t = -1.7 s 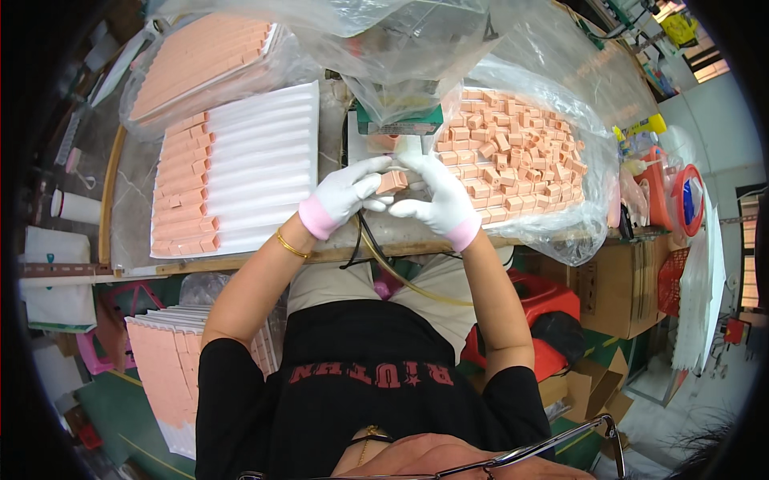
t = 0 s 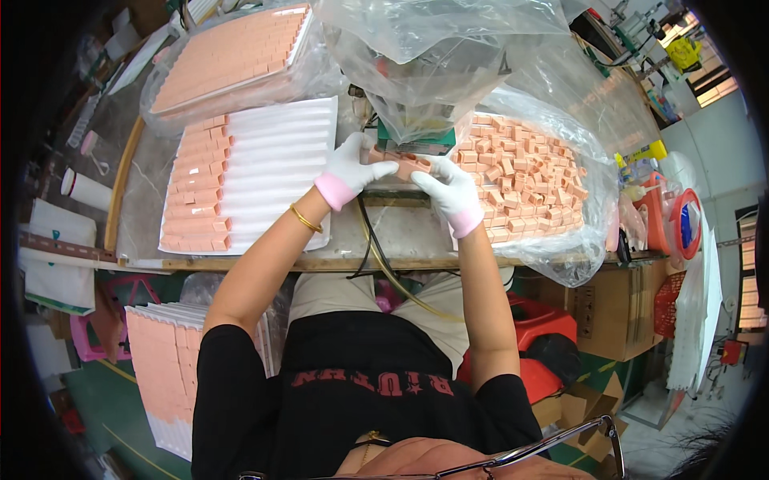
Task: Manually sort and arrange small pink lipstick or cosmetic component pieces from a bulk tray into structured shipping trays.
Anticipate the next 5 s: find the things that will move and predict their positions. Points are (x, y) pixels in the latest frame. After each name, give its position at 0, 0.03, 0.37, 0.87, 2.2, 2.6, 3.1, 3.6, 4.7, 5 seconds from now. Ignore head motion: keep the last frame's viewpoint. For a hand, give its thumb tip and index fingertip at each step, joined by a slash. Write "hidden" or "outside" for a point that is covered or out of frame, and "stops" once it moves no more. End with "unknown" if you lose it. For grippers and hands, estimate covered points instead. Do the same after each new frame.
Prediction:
bunch of pink cosmetic pieces: (392, 162) (392, 163) (393, 178) (285, 224) hidden hidden hidden hidden hidden hidden
pink cosmetic piece: (419, 168) (419, 169) (422, 183) (390, 190) (243, 319) (151, 418) hidden hidden hidden hidden
row of pink cosmetic pieces: (192, 244) (192, 244) (192, 244) (192, 244) (192, 244) (192, 244) (192, 244) (192, 244) (272, 237) (281, 239)
left hand: (389, 164)/(374, 143) (391, 166)/(379, 146) (399, 192)/(403, 175) (293, 244)/(293, 227) (224, 326)/(247, 308) (151, 411)/(151, 413) (151, 423)/(144, 428) (169, 251)/(162, 235) (245, 238)/(234, 226) (232, 246)/(220, 238)
right hand: (414, 174)/(418, 166) (416, 175)/(417, 168) (420, 188)/(414, 187) (385, 199)/(377, 191) (251, 336)/(228, 314) (251, 306)/(233, 278) (259, 297)/(246, 277) (332, 270)/(327, 251) (310, 245)/(307, 226) (349, 226)/(352, 204)

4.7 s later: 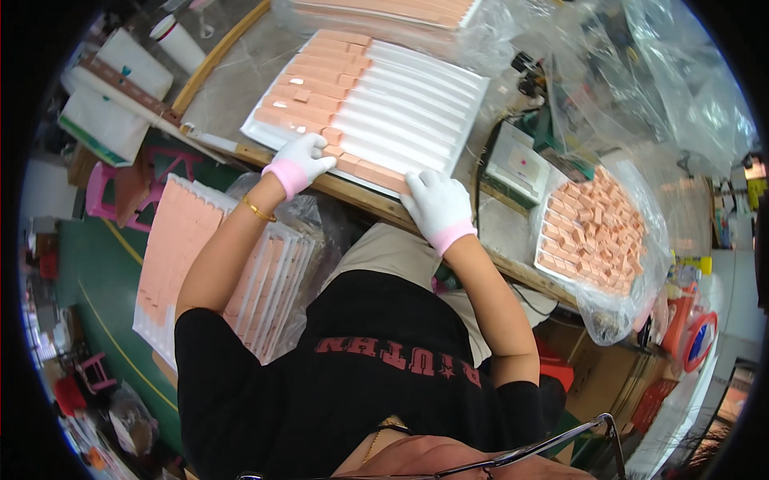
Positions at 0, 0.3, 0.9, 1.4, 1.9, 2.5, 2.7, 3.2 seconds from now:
pink cosmetic piece: hidden hidden (320, 116) (490, 188) (495, 207) hidden hidden hidden
pink cosmetic piece: hidden hidden hidden (546, 220) (512, 213) (522, 165) (512, 160) hidden
left hand: (332, 162)/(322, 146) (313, 164)/(302, 151) (322, 127)/(313, 111) (487, 177)/(487, 184) (496, 203)/(494, 197) (423, 205)/(435, 175) (405, 203)/(418, 179) (407, 201)/(417, 181)
right hand: (405, 197)/(411, 178) (457, 196)/(468, 178) (542, 235)/(553, 225) (538, 227)/(544, 218) (511, 224)/(517, 199) (516, 162)/(527, 159) (528, 174)/(541, 171) (566, 225)/(571, 223)

